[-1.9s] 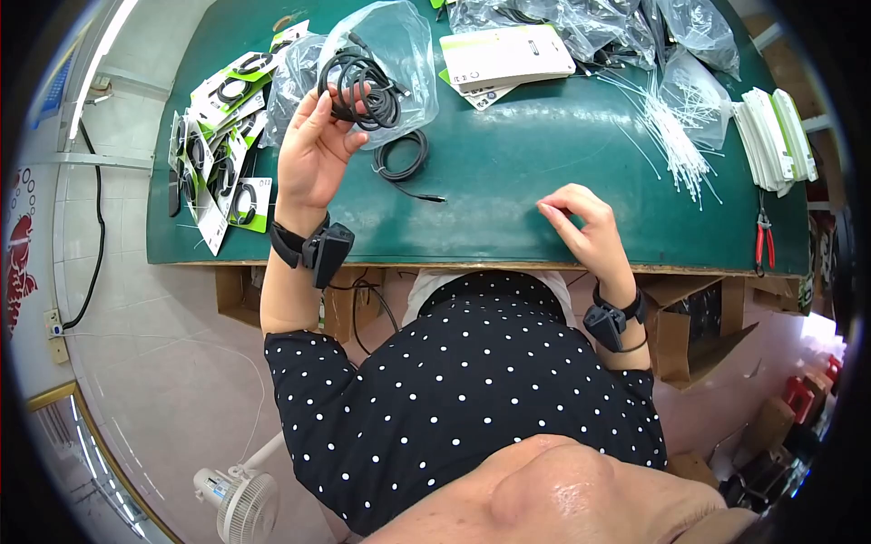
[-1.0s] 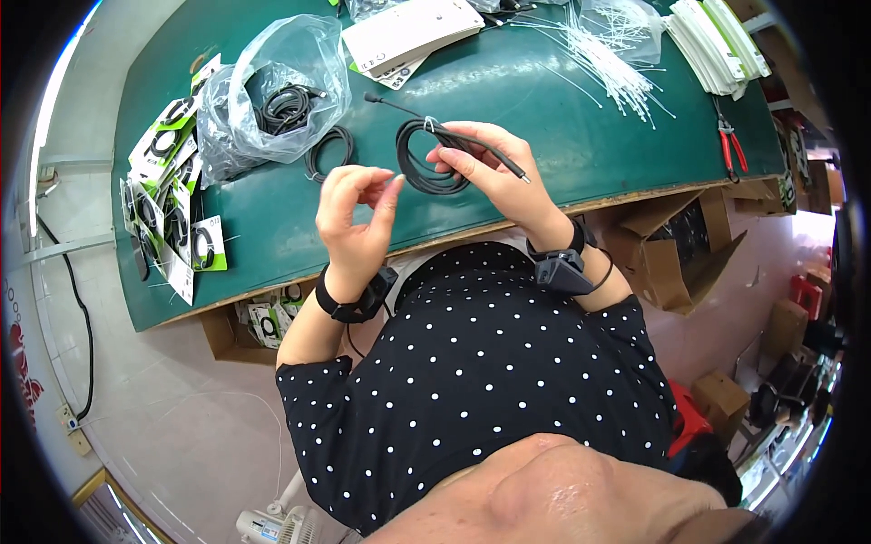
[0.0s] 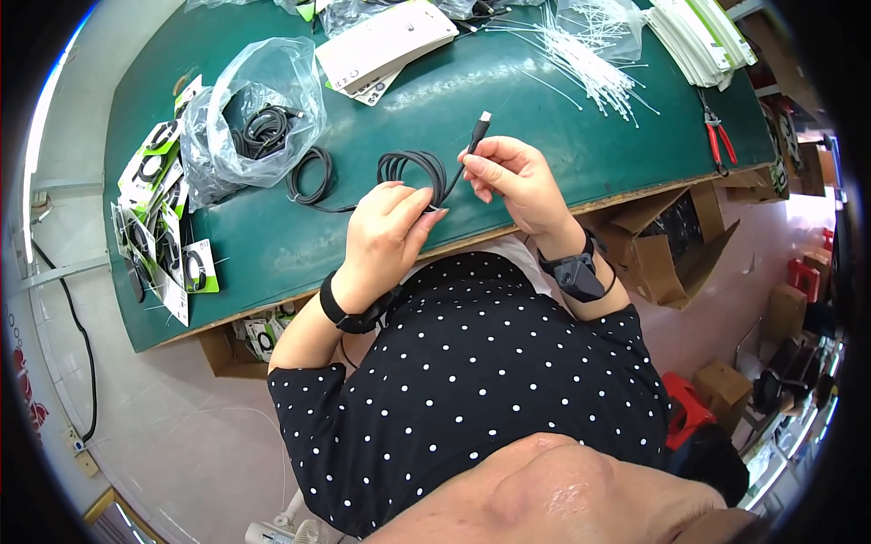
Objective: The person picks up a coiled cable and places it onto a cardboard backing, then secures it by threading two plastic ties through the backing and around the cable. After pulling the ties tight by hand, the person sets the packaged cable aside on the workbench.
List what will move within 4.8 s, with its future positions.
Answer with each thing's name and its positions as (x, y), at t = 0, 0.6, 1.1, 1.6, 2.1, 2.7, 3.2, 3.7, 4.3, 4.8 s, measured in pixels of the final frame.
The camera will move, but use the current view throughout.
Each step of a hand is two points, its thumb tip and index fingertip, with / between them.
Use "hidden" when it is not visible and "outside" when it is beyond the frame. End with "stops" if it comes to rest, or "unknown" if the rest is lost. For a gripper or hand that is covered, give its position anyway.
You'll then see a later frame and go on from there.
coiled black cable: (412, 181) (463, 234) (430, 177) (458, 124) (432, 133) (446, 154) (442, 193) (454, 203) (465, 203) (449, 183)
left hand: (437, 214)/(430, 196) (440, 212)/(459, 231) (430, 201)/(431, 194) (415, 179)/(349, 145) (382, 124)/(394, 88) (363, 134)/(416, 113) (381, 155)/(441, 141) (420, 174)/(452, 165) (440, 168)/(466, 164) (410, 144)/(440, 145)
right hand: (474, 159)/(463, 156) (445, 158)/(448, 159) (451, 175)/(453, 175) (505, 108)/(470, 88) (457, 125)/(429, 110) (486, 133)/(447, 133) (477, 153)/(443, 175) (470, 138)/(441, 171) (448, 145)/(475, 191) (458, 113)/(455, 170)

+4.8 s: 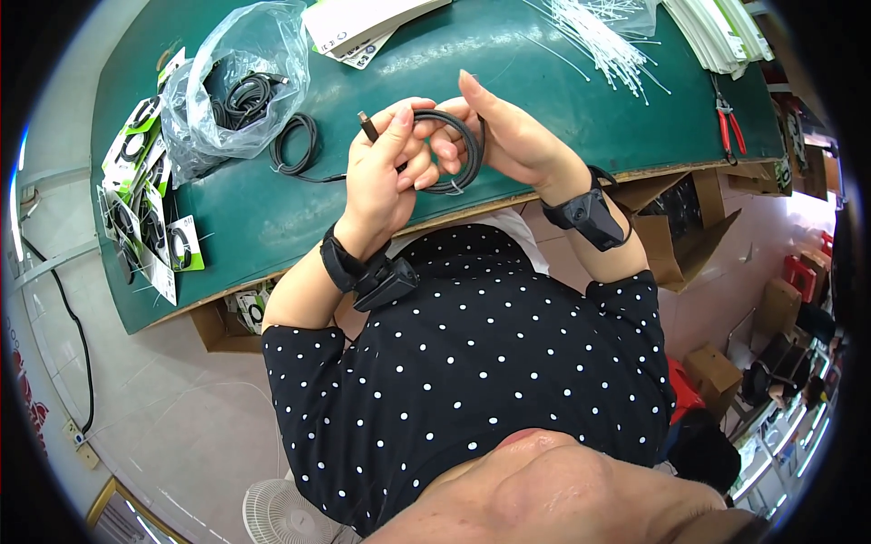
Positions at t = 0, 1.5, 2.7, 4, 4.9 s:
coiled black cable: (442, 150) (451, 177) (455, 224) (553, 111) (443, 175)
green and white cardboard backing: (372, 16) (372, 16) (372, 16) outside (463, 168)
left hand: (399, 107)/(433, 109) (423, 130)/(447, 133) (456, 149)/(479, 174) (353, 45)/(364, 16) (441, 224)/(446, 213)
right hand: (454, 74)/(449, 136) (461, 124)/(457, 171) (505, 238)/(494, 222) (571, 152)/(583, 136) (473, 206)/(467, 193)

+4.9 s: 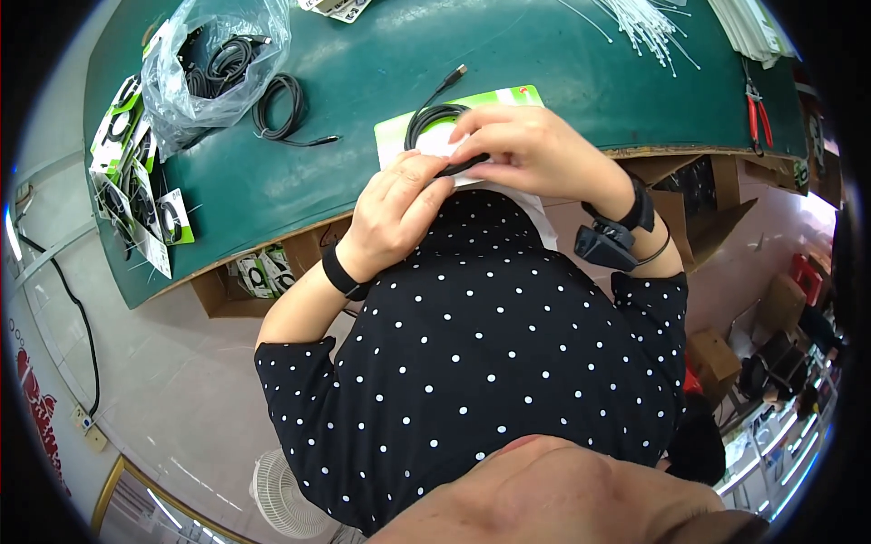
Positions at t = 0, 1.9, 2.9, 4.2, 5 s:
coiled black cable: (441, 137) (453, 133) (447, 69) hidden hidden
green and white cardboard backing: (460, 132) (475, 135) (467, 79) hidden (475, 113)
white plastic zip tie: hidden hidden (482, 137) (467, 147) (469, 144)
left hand: (438, 191)/(444, 179) (443, 178)/(456, 168) (417, 96)/(420, 76) unknown
right hand: (475, 173)/(468, 158) (569, 12)/(576, 4) (489, 132)/(487, 128) (459, 127)/(459, 130) (464, 122)/(454, 89)

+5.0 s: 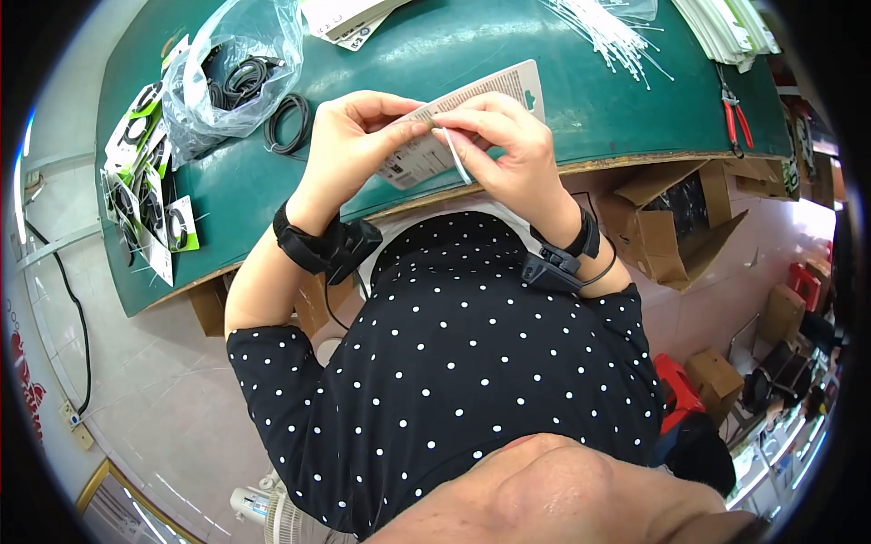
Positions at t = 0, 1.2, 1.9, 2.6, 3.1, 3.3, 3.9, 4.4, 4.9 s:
green and white cardboard backing: (460, 125) (476, 220) (474, 219) (472, 219) (472, 222) (472, 223) stops
white plastic zip tie: (456, 154) (456, 148) (456, 171) (460, 186) (465, 191) (464, 190) (468, 193) stops
left hand: (419, 125)/(418, 108) (454, 194)/(457, 184) stops
right hand: (452, 135)/(442, 106) (464, 151)/(453, 125) (471, 173)/(462, 164) (481, 185)/(471, 176) (482, 190)/(479, 180) (481, 188)/(479, 178) (493, 195)/(479, 186) stops

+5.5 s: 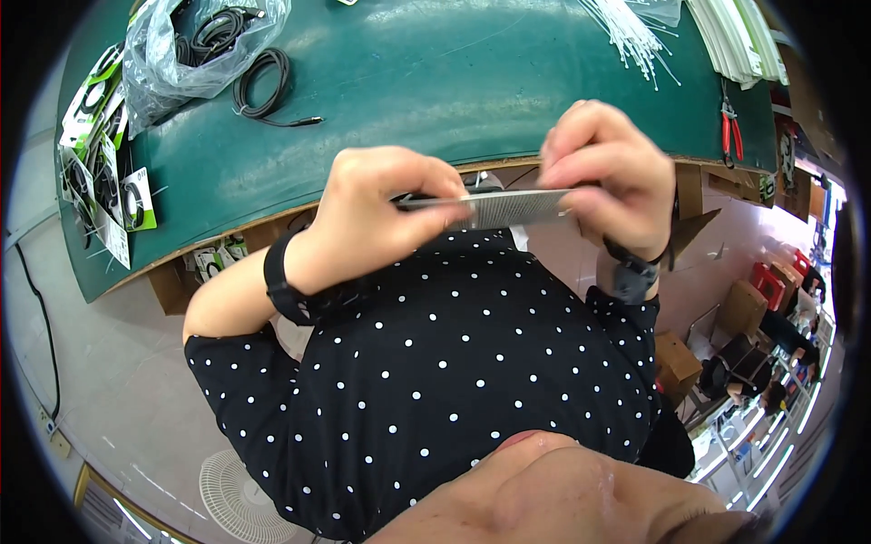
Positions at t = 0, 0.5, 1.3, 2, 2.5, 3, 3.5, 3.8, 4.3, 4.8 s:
coiled black cable: (425, 201) (437, 182) (430, 165) (426, 156) (426, 157) (427, 156) (428, 152) (430, 151) (443, 127) (438, 120)
green and white cardboard backing: (490, 209) (458, 199) (454, 185) (450, 183) (450, 185) (452, 185) (454, 183) (456, 181) (468, 139) (463, 132)
white plastic zip tie: (474, 207) (457, 147) (448, 185) (448, 186) (448, 190) (444, 184) (441, 179) (443, 174) (440, 143) (444, 164)
left hand: (461, 209)/(451, 192) (424, 230)/(435, 221) (421, 200)/(429, 195) (428, 200)/(431, 192) (424, 202)/(432, 194) (419, 202)/(431, 191) (425, 197)/(429, 189) (423, 195)/(429, 187) (421, 154)/(423, 147) (424, 150)/(423, 145)
right hand: (537, 195)/(535, 181) (466, 168)/(475, 161) (470, 165)/(465, 155) (473, 178)/(470, 165) (471, 187)/(466, 172) (474, 192)/(466, 177) (469, 192)/(461, 177) (474, 187)/(463, 175) (460, 197)/(457, 186) (453, 210)/(447, 206)

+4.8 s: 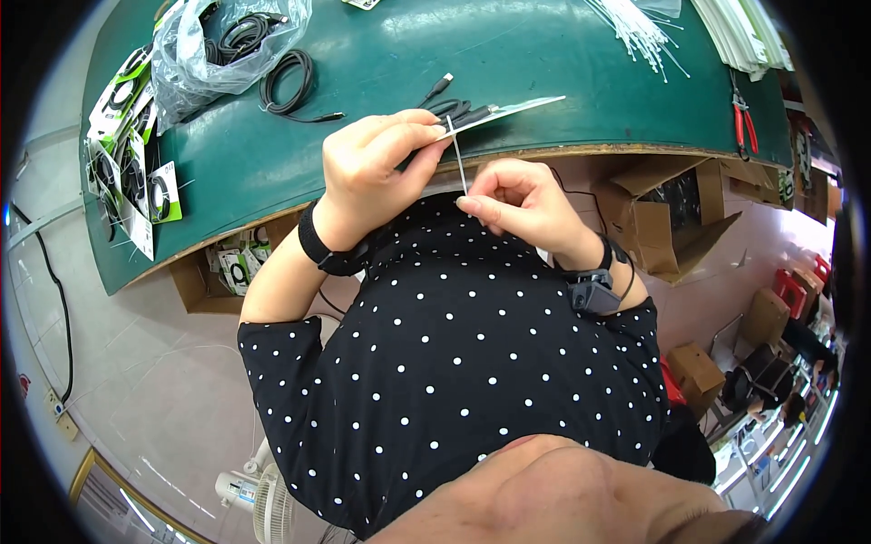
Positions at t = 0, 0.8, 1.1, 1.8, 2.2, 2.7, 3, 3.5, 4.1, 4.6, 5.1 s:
coiled black cable: (449, 112) (465, 148) (465, 159) (467, 179) (437, 154) (411, 169) (413, 174) (416, 188) (417, 210) (414, 171) (433, 154)
green and white cardboard backing: (474, 122) (491, 160) (489, 171) (478, 191) (453, 163) (418, 165) (418, 175) (420, 184) (419, 201) (420, 156) (437, 142)
white plastic zip tie: (457, 155) (485, 198) (487, 208) (471, 238) hidden hidden hidden hidden hidden hidden hidden
left hand: (437, 141)/(435, 135) (457, 177)/(465, 164) (455, 188)/(468, 176) (452, 217)/(468, 206) (433, 206)/(442, 190) (389, 160)/(387, 140) (391, 166)/(391, 146) (394, 178)/(395, 148) (409, 203)/(416, 182) (410, 164)/(411, 140) (421, 145)/(423, 118)
right hand: (467, 198)/(461, 196) (485, 219)/(480, 217) (493, 230)/(485, 226) (542, 183)/(527, 180) (524, 130)/(499, 122) (463, 105)/(458, 87) (430, 154)/(419, 128) (434, 171)/(424, 151) (438, 187)/(429, 176) (442, 152)/(434, 142) (455, 132)/(447, 116)

